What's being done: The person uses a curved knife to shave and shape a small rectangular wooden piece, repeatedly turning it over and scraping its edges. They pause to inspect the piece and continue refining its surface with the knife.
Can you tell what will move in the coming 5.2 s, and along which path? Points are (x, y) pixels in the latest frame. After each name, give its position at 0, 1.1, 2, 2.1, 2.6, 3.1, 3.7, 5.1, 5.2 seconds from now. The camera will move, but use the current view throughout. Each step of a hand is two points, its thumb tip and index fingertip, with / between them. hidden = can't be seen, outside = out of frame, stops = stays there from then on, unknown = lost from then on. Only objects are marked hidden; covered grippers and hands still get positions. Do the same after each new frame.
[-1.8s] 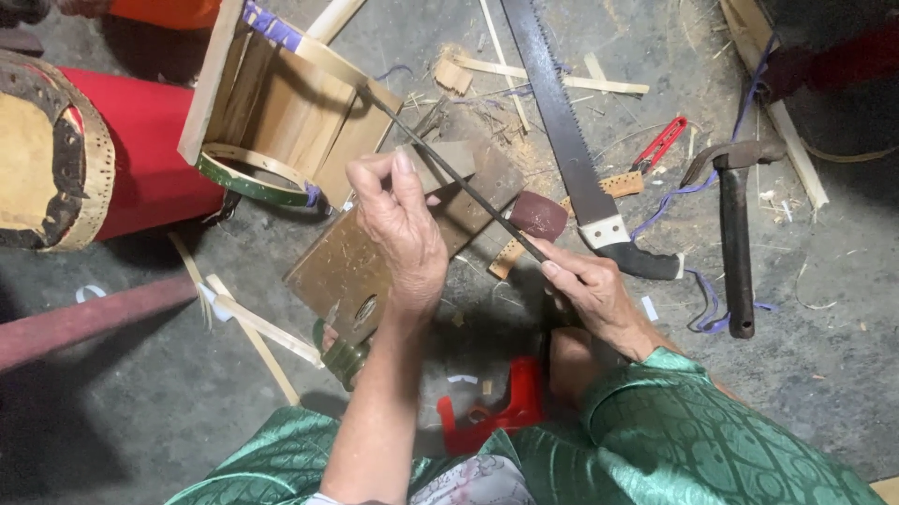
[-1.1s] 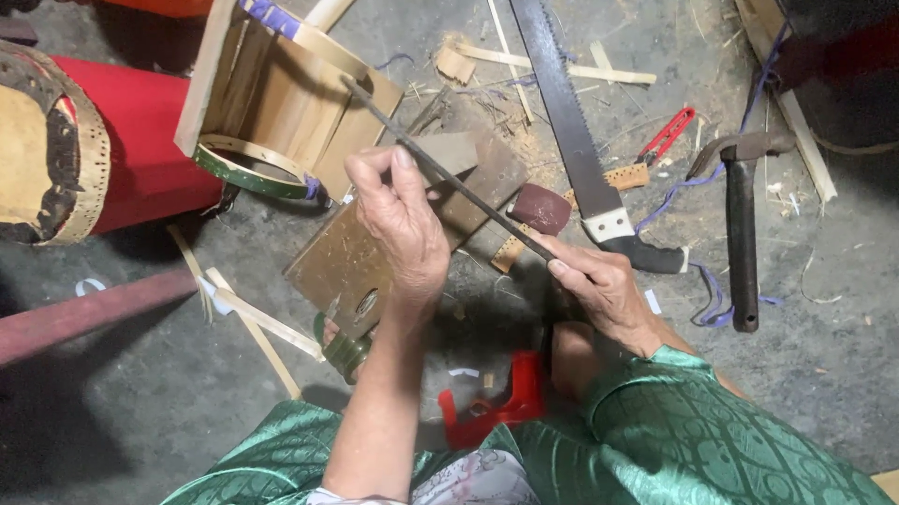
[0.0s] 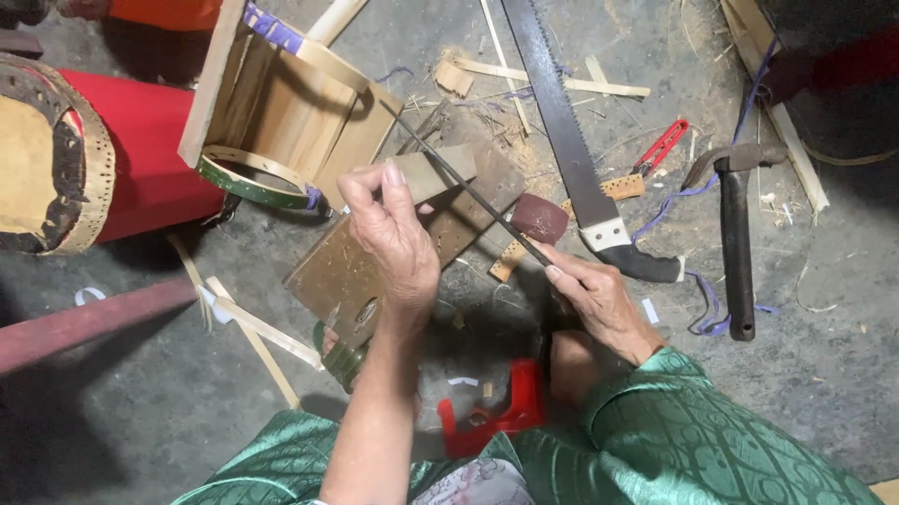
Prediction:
curved hooked knife: (503, 222) (507, 234) (493, 235) (491, 238) (494, 226) (498, 226) (495, 233) (496, 236) (486, 247)
left hand: (382, 176)/(393, 179) (383, 180)/(395, 182) (385, 179)/(398, 190) (383, 181)/(397, 191) (393, 181)/(414, 192) (387, 184)/(402, 193) (372, 187)/(388, 193) (378, 196)/(395, 203) (381, 194)/(387, 202)

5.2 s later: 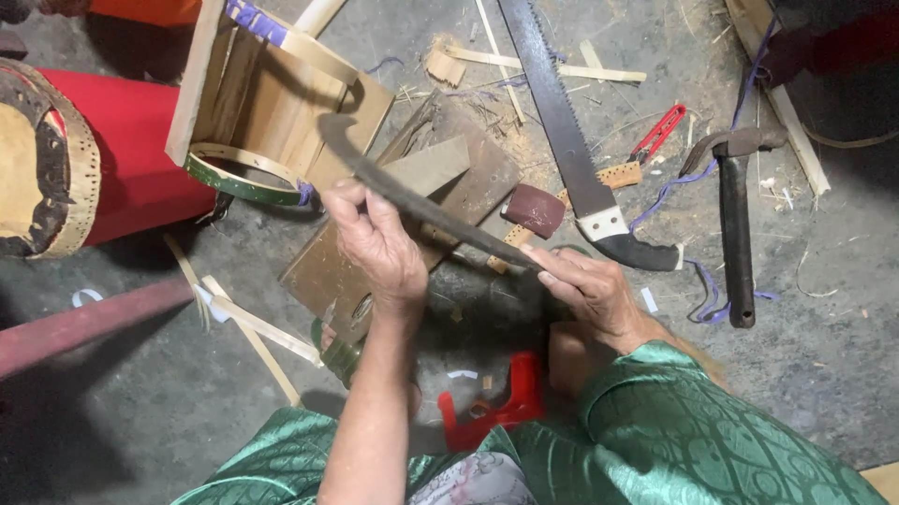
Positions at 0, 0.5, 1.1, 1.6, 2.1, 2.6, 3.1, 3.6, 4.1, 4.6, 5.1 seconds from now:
curved hooked knife: (480, 240) (495, 225) (502, 224) (492, 235) (502, 231) (500, 231) (482, 250) (480, 250) (481, 252) (496, 240) (489, 247)
left hand: (370, 189)/(377, 197) (367, 190)/(382, 196) (370, 196)/(385, 201) (365, 199)/(382, 203) (370, 198)/(386, 203) (371, 199)/(391, 204) (364, 209)/(374, 219) (360, 211)/(379, 221) (365, 202)/(380, 212) (365, 203)/(384, 211) (372, 204)/(387, 217)

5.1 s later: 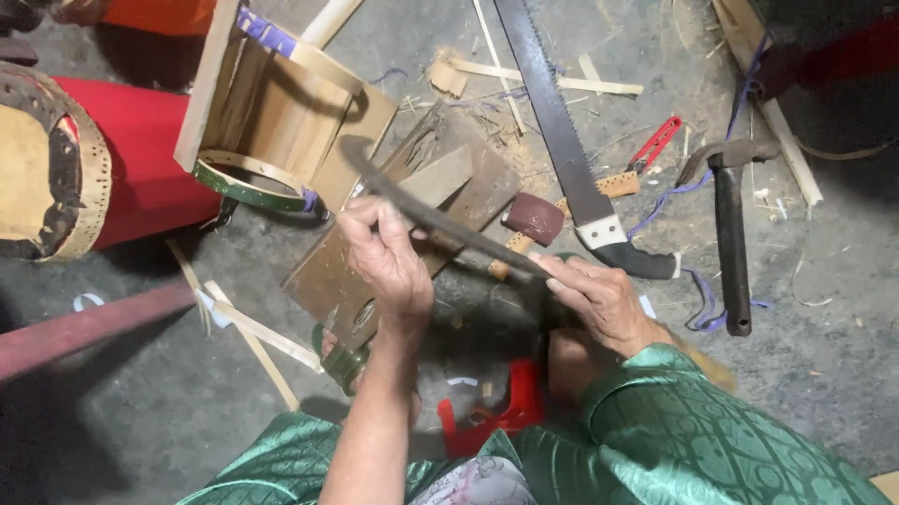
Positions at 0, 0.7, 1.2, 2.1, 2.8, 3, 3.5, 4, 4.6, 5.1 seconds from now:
curved hooked knife: (492, 251) (497, 244) (486, 251) (501, 236) (505, 236) (518, 221) (601, 155) (591, 162) (577, 191) (577, 191)
small rectangular wooden piece: (417, 191) (415, 190) (413, 189) (408, 198) (411, 197) (405, 199) (405, 196) (402, 215) (440, 252) (453, 261)
left hand: (379, 208)/(392, 221) (378, 202)/(395, 210) (377, 210)/(389, 218) (375, 210)/(391, 216) (369, 211)/(389, 214) (371, 210)/(377, 207) (349, 217)/(356, 200) (320, 226)/(334, 210) (364, 239)/(383, 226) (403, 232)/(401, 227)
right hand: (549, 280)/(529, 254) (547, 275)/(526, 250) (549, 284)/(528, 258) (556, 278)/(539, 255) (551, 271)/(533, 247) (562, 258)/(548, 235) (611, 201)/(623, 170) (595, 192)/(618, 149) (509, 247)/(484, 244) (498, 257)/(490, 290)

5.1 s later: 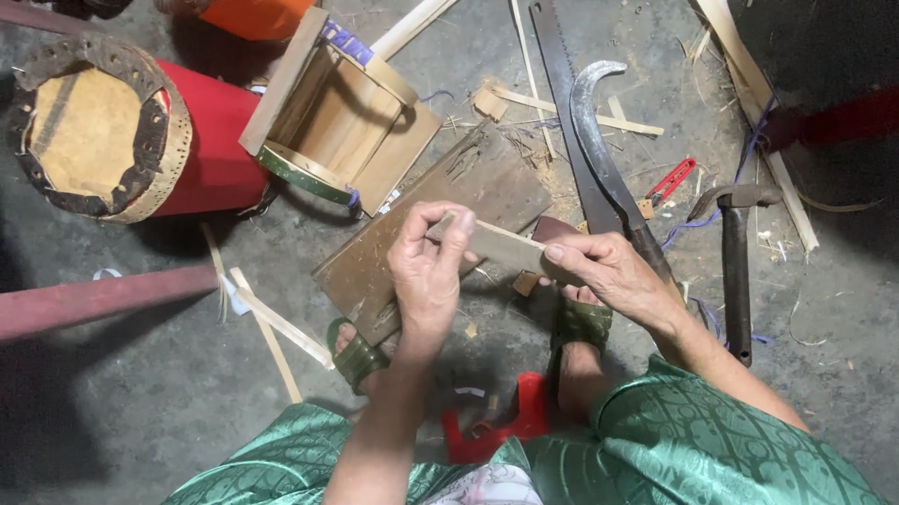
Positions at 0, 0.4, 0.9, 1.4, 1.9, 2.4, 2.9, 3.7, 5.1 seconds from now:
curved hooked knife: (622, 199) (622, 199) (623, 199) (619, 195) (576, 207) (557, 224) stops
small rectangular wooden piece: (506, 248) (507, 238) (512, 254) (512, 273) (511, 242) (502, 224) (499, 227) (499, 216) (492, 217)
left hand: (467, 216)/(463, 213) (474, 225)/(455, 209) (519, 219)/(495, 209) (505, 222)/(509, 208) (504, 205)/(494, 188) (506, 195)/(511, 180) (508, 193)/(501, 171) (515, 191)/(516, 165) (502, 186)/(497, 165)
right hand: (546, 250)/(534, 280) (539, 242)/(520, 263) (628, 219)/(648, 190) (623, 230)/(632, 199) (606, 250)/(598, 227) (589, 262)/(578, 241) stops

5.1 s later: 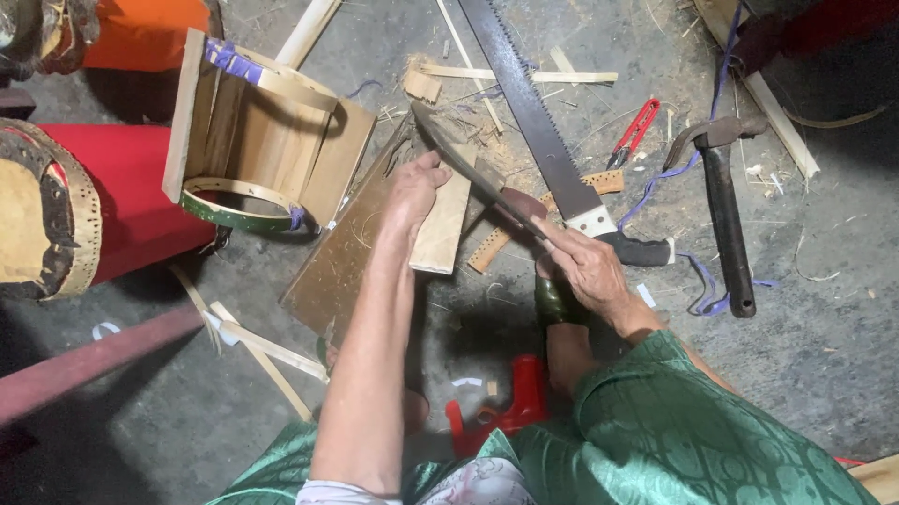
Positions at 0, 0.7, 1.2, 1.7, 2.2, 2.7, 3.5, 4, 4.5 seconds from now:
left hand: (445, 177)/(439, 152) (451, 175)/(444, 148) (455, 173)/(446, 148) (470, 177)/(462, 154) (454, 174)/(447, 152) (468, 174)/(461, 151) stops

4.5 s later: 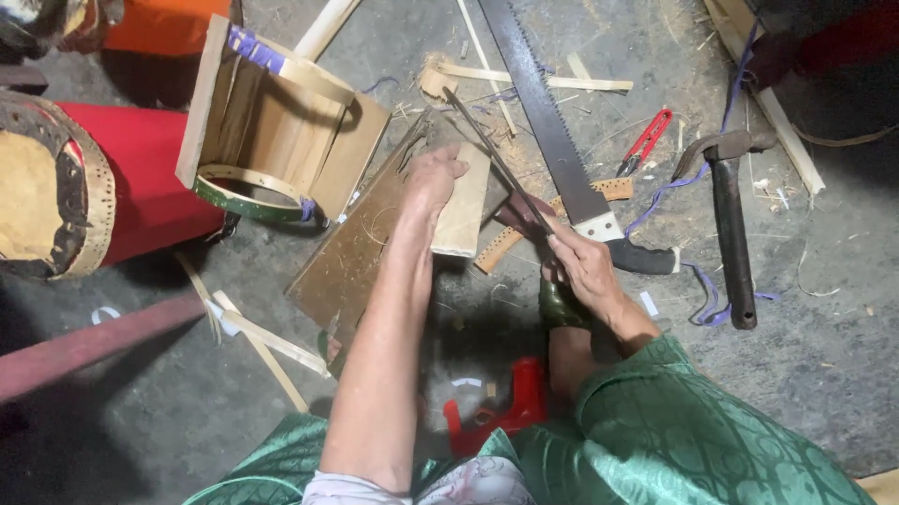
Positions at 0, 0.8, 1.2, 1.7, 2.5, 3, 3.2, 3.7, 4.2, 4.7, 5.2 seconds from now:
curved hooked knife: (523, 195) (527, 195) (523, 198) (595, 148) (581, 312) stops
small rectangular wooden piece: (464, 201) (461, 204) (458, 207) (457, 247) (437, 441) outside outside (460, 491) (488, 460) (478, 439) (406, 372)
left hand: (477, 171)/(470, 150) (480, 175)/(474, 151) (472, 174)/(466, 151) (441, 219)/(430, 178) (417, 428)/(421, 414) outside outside outside/(475, 438) outside/(445, 384) outside/(463, 369) (405, 443)/(391, 330)
right hand: (554, 243)/(540, 221) (561, 238)/(549, 214) (548, 246)/(538, 223) (619, 195)/(615, 159) (748, 291)/(733, 243) outside outside/(460, 490) (543, 441)/(505, 414) (540, 481)/(459, 377) (460, 446)/(451, 304) outside

